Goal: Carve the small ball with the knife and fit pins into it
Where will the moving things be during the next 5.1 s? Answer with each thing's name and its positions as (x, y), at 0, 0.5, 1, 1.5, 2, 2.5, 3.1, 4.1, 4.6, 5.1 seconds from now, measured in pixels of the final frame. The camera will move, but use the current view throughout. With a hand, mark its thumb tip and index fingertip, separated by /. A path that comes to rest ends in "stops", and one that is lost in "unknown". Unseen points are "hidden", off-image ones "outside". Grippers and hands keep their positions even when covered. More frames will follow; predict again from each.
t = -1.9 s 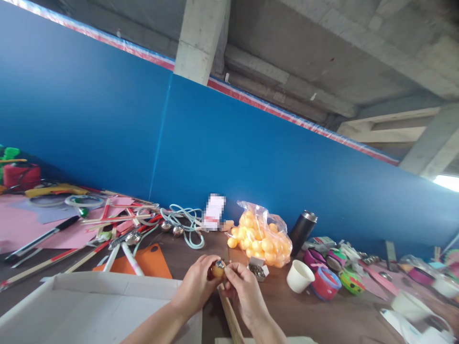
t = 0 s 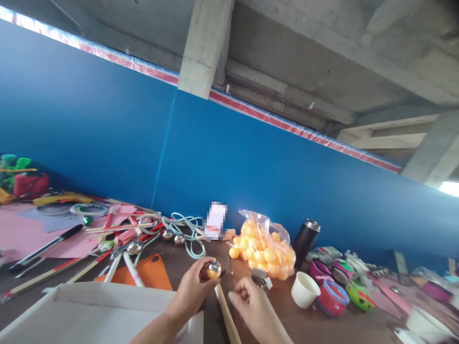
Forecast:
small orange ball studded with silver pins: (214, 269) (205, 261) stops
small hammer with wooden handle: (227, 314) (242, 289) (239, 285) (239, 284) (245, 282) (241, 284) (246, 280) (244, 280) (235, 287) (236, 284)
left hand: (217, 279)/(216, 261) (211, 265)/(206, 254) stops
right hand: (232, 295)/(236, 298) (234, 304)/(234, 302) (231, 302)/(227, 285) (233, 304)/(227, 285) (235, 303)/(229, 286) (235, 303)/(228, 289) (240, 295)/(235, 282) (240, 293)/(236, 284) (235, 298)/(231, 297) (235, 296)/(233, 296)

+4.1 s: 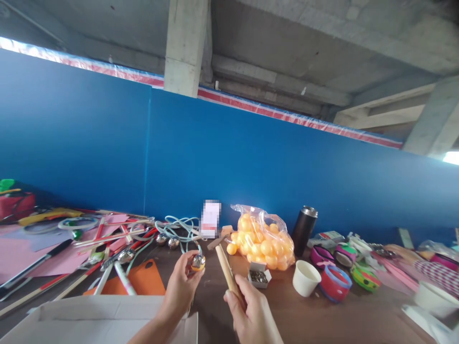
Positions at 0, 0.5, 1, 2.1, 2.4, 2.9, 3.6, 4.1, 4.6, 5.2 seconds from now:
small orange ball studded with silver pins: (199, 263) (198, 264) (198, 262) (204, 266) (214, 273) (230, 277) (254, 269) (258, 267) (241, 275) (234, 280)
small hammer with wooden handle: (229, 277) (223, 285) (225, 282) (232, 328) stops
left hand: (204, 267)/(198, 254) (202, 267)/(200, 255) (204, 267)/(199, 255) (208, 272)/(205, 256) (216, 280)/(215, 262) (218, 284)/(218, 264) (214, 277)/(216, 269) (234, 269)/(236, 276) (241, 268)/(240, 274) (221, 281)/(221, 282)
right hand: (230, 290)/(228, 281) (226, 297)/(223, 295) (226, 294)/(225, 295) (232, 293)/(228, 303) (230, 279)/(225, 281) (240, 270)/(228, 275) (261, 262)/(248, 268) (268, 262)/(255, 265) (252, 266)/(239, 272) (244, 270)/(234, 285)

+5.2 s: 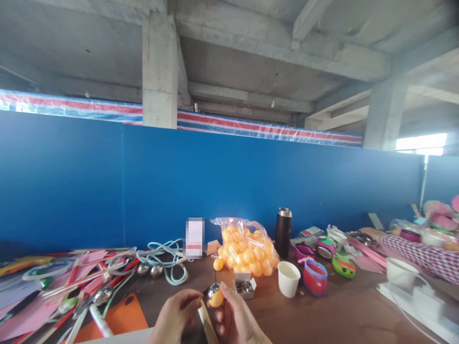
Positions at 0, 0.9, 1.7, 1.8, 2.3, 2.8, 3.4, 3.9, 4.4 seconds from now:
small orange ball studded with silver pins: (214, 295) (214, 296) (207, 303) (205, 303) (203, 307) (204, 308) (202, 311) (204, 307) (206, 305)
left hand: (202, 299)/(204, 301) (197, 303)/(200, 302) (194, 302)/(198, 296) (194, 302)/(198, 293) (194, 302)/(198, 297) (193, 302)/(197, 299) (192, 303)/(196, 300) (193, 302)/(194, 299) (192, 297)/(195, 293)
right hand: (224, 283)/(215, 300) (223, 284)/(215, 294) (213, 295)/(210, 300) (213, 295)/(210, 300) (211, 297)/(206, 303) (211, 297)/(207, 303) (209, 299)/(203, 303) (212, 297)/(204, 301) (212, 299)/(207, 297)

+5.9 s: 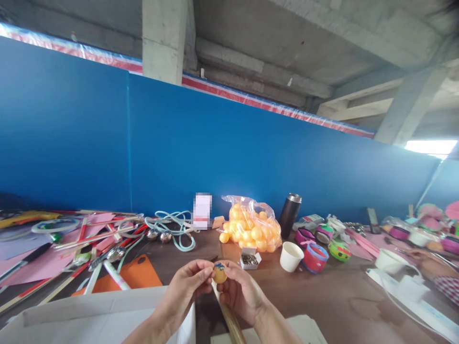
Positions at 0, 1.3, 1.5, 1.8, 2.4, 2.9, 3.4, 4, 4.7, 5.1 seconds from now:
left hand: (212, 269)/(214, 269) (213, 272)/(212, 275) (214, 272)/(212, 274) (213, 272)/(212, 275) (213, 273)/(212, 277) (215, 272)/(212, 278) (215, 271)/(211, 279) (216, 271)/(209, 278) (219, 277)/(217, 262) (221, 279)/(217, 261)
right hand: (226, 268)/(220, 267) (224, 270)/(217, 261) (223, 270)/(217, 262) (224, 270)/(217, 262) (224, 271)/(218, 261) (225, 271)/(218, 261) (224, 271)/(216, 263) (223, 271)/(216, 263) (225, 267)/(218, 264) (221, 270)/(217, 256)

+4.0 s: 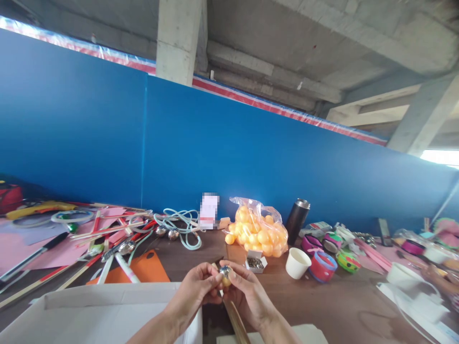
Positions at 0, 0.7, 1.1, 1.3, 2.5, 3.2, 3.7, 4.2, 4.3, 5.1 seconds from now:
small orange ball studded with silver pins: (225, 276) (225, 273) (220, 273) (209, 262) (197, 253) stops
small hammer with wooden handle: (234, 315) (234, 315) (234, 315) (228, 301) (226, 270) (231, 269) (227, 275) (230, 269) (228, 274) (228, 273)
left hand: (226, 272)/(217, 278) (227, 278)/(225, 263) (229, 280)/(225, 262) (217, 267)/(212, 257) (202, 257)/(198, 248) (204, 256)/(200, 245) stops
right hand: (231, 273)/(224, 264) (234, 268)/(226, 265) (230, 271)/(225, 257) (223, 285)/(224, 274) (224, 278)/(222, 264) (228, 276)/(225, 262) (227, 278)/(223, 266) (229, 274)/(224, 262) stops

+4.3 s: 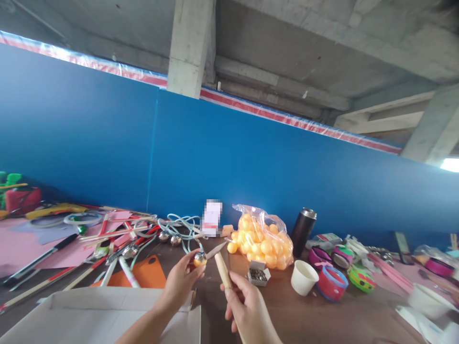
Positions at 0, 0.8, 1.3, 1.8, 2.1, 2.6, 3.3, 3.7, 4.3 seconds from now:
small orange ball studded with silver pins: (200, 260) (199, 261) (200, 262) (202, 264) (202, 265) (204, 266) (206, 270) stops
left hand: (204, 265)/(201, 251) (205, 265)/(201, 252) (204, 266)/(202, 254) (204, 268)/(203, 255) (205, 270)/(204, 256) (205, 273)/(205, 257) (206, 277)/(208, 260) (207, 278)/(209, 260) (208, 281)/(211, 263)
right hand: (227, 285)/(223, 274) (227, 284)/(223, 274) (228, 286)/(225, 274) (228, 284)/(226, 273) (225, 296)/(221, 282) (227, 296)/(221, 283) (230, 295)/(223, 285) (231, 295)/(224, 284) (234, 292)/(228, 288)

